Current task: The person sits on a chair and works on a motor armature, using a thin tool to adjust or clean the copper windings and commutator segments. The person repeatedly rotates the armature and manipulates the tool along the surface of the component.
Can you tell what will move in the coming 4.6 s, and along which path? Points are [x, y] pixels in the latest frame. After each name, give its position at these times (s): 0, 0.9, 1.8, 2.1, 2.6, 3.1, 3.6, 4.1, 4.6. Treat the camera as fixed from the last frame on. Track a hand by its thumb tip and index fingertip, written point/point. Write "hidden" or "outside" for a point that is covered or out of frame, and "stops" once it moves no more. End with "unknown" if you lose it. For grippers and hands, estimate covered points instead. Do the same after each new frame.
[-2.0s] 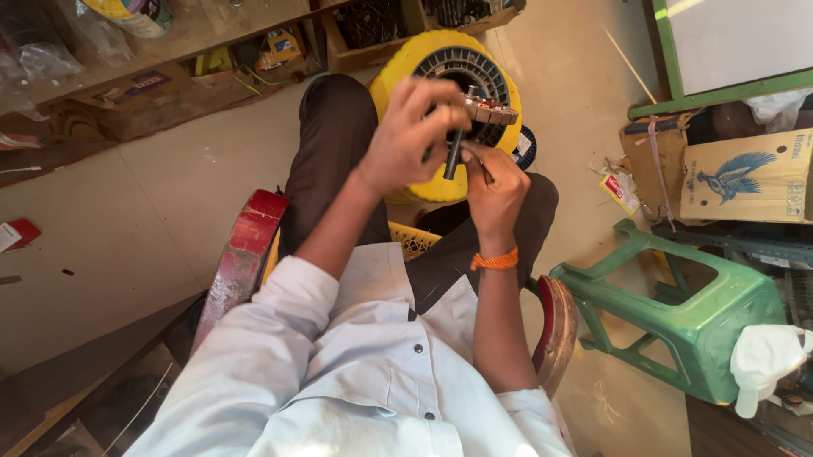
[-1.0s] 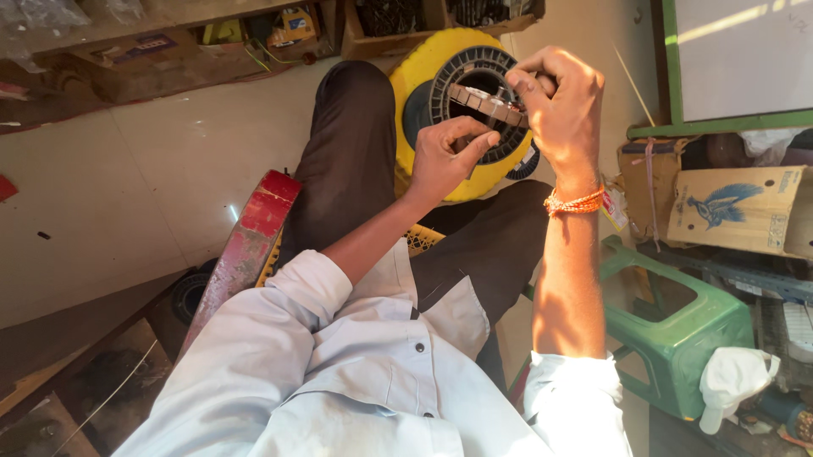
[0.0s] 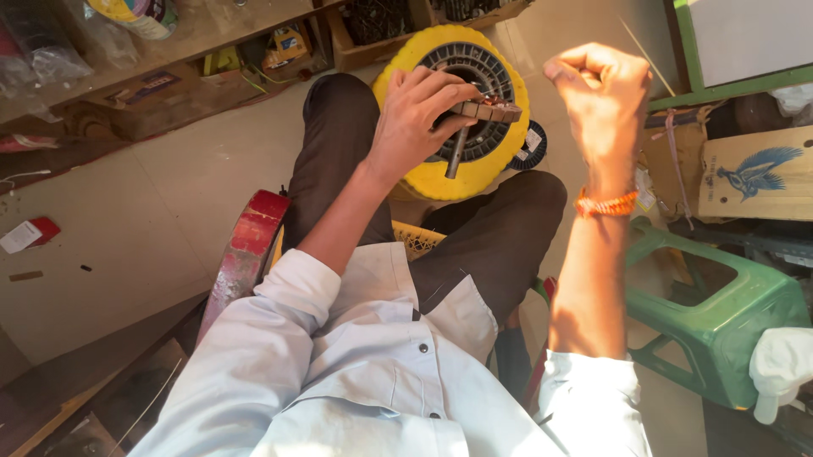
thin dark tool: [574, 74] [478, 156] [507, 77] [516, 64] [562, 71] [533, 144] [538, 147] [482, 161] [497, 120]
left hand: [475, 125]/[476, 90] [469, 117]/[479, 87] [471, 121]/[466, 122] [472, 114]/[461, 116] [478, 119]/[484, 89] [477, 119]/[484, 91] [473, 120]/[485, 90] [453, 134]/[475, 119] [473, 133]/[471, 128]
right hand: [552, 70]/[552, 65] [472, 150]/[472, 147] [492, 77]/[490, 72] [495, 65]/[497, 63] [540, 68]/[543, 64] [513, 141]/[514, 133] [517, 140]/[513, 131] [482, 161]/[472, 145] [492, 116]/[492, 115]

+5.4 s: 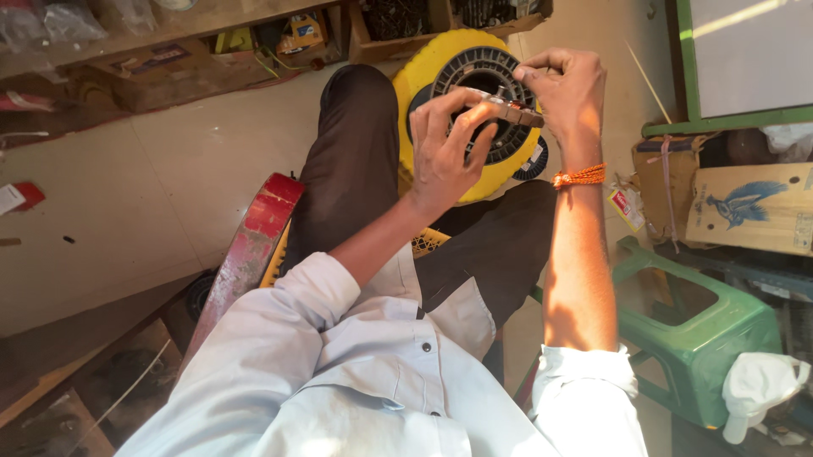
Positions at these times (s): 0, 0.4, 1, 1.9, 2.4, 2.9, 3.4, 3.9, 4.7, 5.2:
thin dark tool: [540, 70] [559, 122] [549, 148] [502, 192] [517, 148] [537, 92] [557, 76] [576, 130] [540, 162] [549, 155]
left hand: [495, 126]/[485, 103] [501, 129]/[515, 101] [499, 130]/[519, 101] [478, 149]/[483, 136] [478, 148]/[486, 134] [483, 132]/[487, 126] [487, 127]/[479, 121] [495, 126]/[505, 99] [488, 125]/[509, 100] [487, 126]/[508, 101]
right hand: [521, 70]/[526, 67] [543, 125]/[536, 114] [524, 137]/[529, 136] [488, 181]/[488, 175] [516, 161]/[511, 151] [517, 92]/[519, 85] [537, 73]/[542, 71] [551, 126]/[554, 123] [520, 151]/[523, 149] [528, 141]/[528, 136]

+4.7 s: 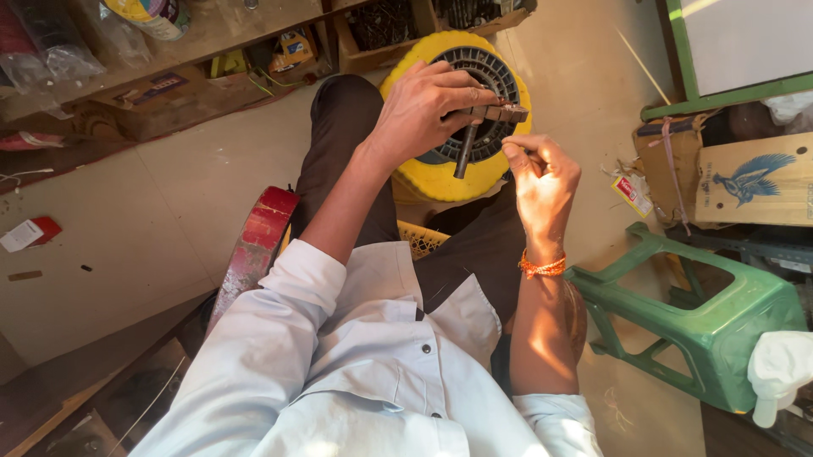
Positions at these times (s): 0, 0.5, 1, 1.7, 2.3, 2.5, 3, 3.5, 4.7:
motor armature with shaft: [479, 112] [479, 112] [481, 112] [478, 118] [468, 121] [469, 117] [478, 117] [483, 123] [469, 135]
thin dark tool: [530, 155] [536, 146] hidden hidden hidden [620, 287] hidden hidden hidden
left hand: [474, 123]/[492, 96] [474, 124]/[491, 97] [473, 122]/[493, 95] [461, 126]/[484, 104] [435, 129]/[470, 114] [453, 131]/[475, 111] [471, 124]/[490, 101] [478, 133]/[494, 110] [461, 165]/[454, 165]
right hand: [508, 145]/[512, 143] [514, 134]/[513, 129] [491, 157]/[490, 147] [545, 255]/[543, 254] [561, 297]/[563, 296] [604, 285]/[603, 275] [520, 133]/[540, 107] [484, 158]/[483, 152] [496, 129]/[497, 127]

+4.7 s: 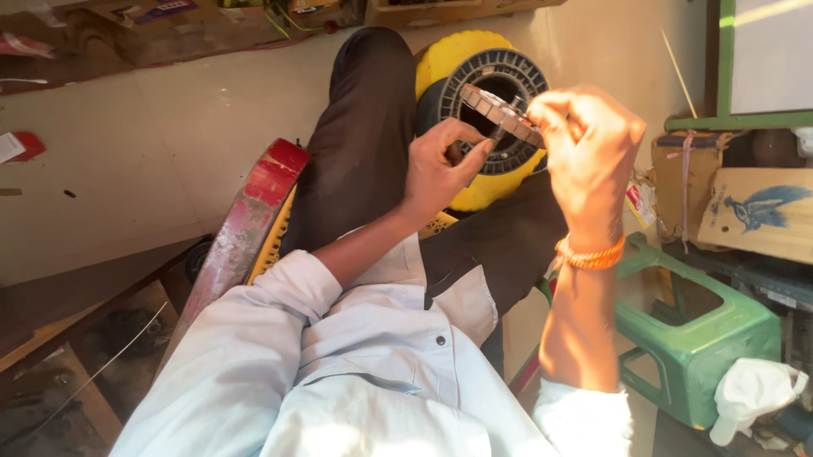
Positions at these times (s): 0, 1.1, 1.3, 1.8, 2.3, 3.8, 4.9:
motor armature with shaft: [503, 116] [508, 133] [508, 132] [506, 127] [507, 128] [508, 113] [513, 126]
left hand: [488, 147]/[481, 146] [499, 145]/[520, 120] [499, 145]/[521, 118] [497, 143]/[521, 113] [496, 142]/[521, 114] [502, 137]/[497, 131] [509, 137]/[526, 112]
right hand: [538, 113]/[540, 111] [533, 168]/[539, 159] [520, 171]/[523, 163] [532, 176]/[533, 169] [525, 174]/[528, 166] [541, 79]/[545, 76] [553, 186]/[560, 178]

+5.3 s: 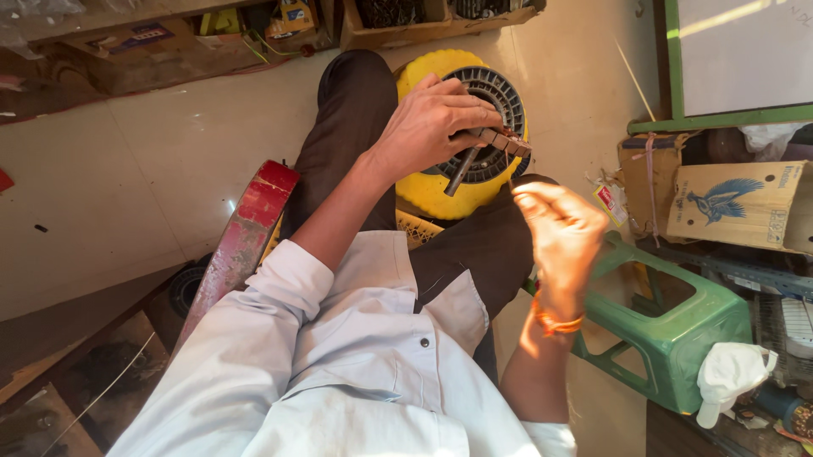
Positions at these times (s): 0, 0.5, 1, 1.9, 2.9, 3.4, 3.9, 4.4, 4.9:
motor armature with shaft: [486, 136] [483, 128] [478, 119] [486, 137] [486, 132] [486, 125] [484, 120] [489, 118] [487, 137]
thin dark tool: hidden [489, 209] [522, 108] [585, 127] hidden hidden [527, 103] [541, 83] [580, 121]
left hand: [482, 149]/[499, 121] [461, 178]/[481, 171] [472, 140]/[470, 141] [490, 147]/[505, 123] [489, 148]/[508, 125] [476, 162]/[473, 154] [483, 143]/[479, 137] [485, 128]/[452, 127] [487, 153]/[499, 122]
right hand: [522, 198]/[524, 190] [476, 195]/[473, 186] [500, 103]/[498, 98] [559, 126]/[559, 118] [493, 180]/[491, 170] [501, 177]/[495, 166] [506, 99]/[503, 94] [521, 82]/[520, 75] [553, 118]/[554, 110]

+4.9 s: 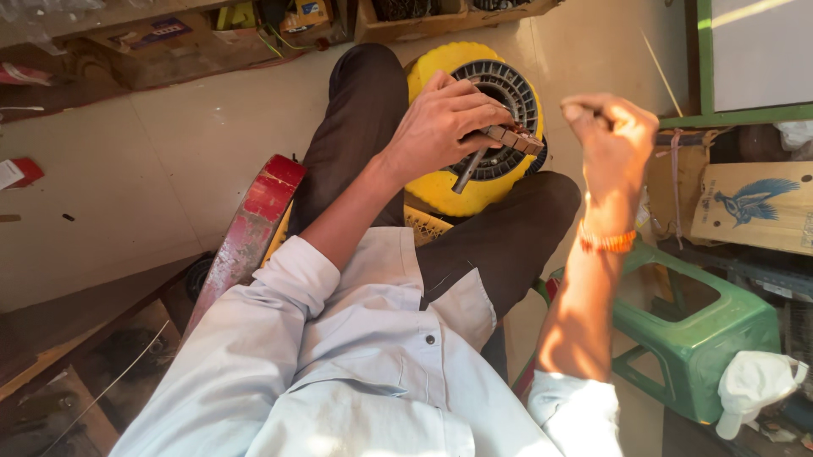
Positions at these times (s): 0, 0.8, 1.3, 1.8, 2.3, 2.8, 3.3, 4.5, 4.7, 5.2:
motor armature with shaft: [495, 133] [496, 129] [489, 113] [496, 119] [496, 133] [497, 134] [494, 123] [502, 124] [500, 129] [497, 129]
thin dark tool: [594, 117] [494, 189] [515, 143] [537, 95] [591, 115] [528, 172] [513, 202] [553, 100] [580, 124] hidden
left hand: [495, 150]/[508, 118] [477, 164]/[494, 155] [485, 143]/[484, 136] [490, 130]/[485, 137] [504, 146]/[518, 115] [499, 145]/[514, 124] [474, 170]/[495, 161] [495, 136]/[487, 112] [506, 139]/[515, 114] [502, 143]/[511, 116]
right hand: [566, 114]/[567, 106] [484, 176]/[484, 169] [501, 132]/[500, 121] [525, 96]/[522, 93] [564, 111]/[564, 104] [512, 168]/[511, 163] [494, 195]/[494, 188] [535, 95]/[538, 91] [551, 120]/[553, 116] [511, 160]/[514, 155]

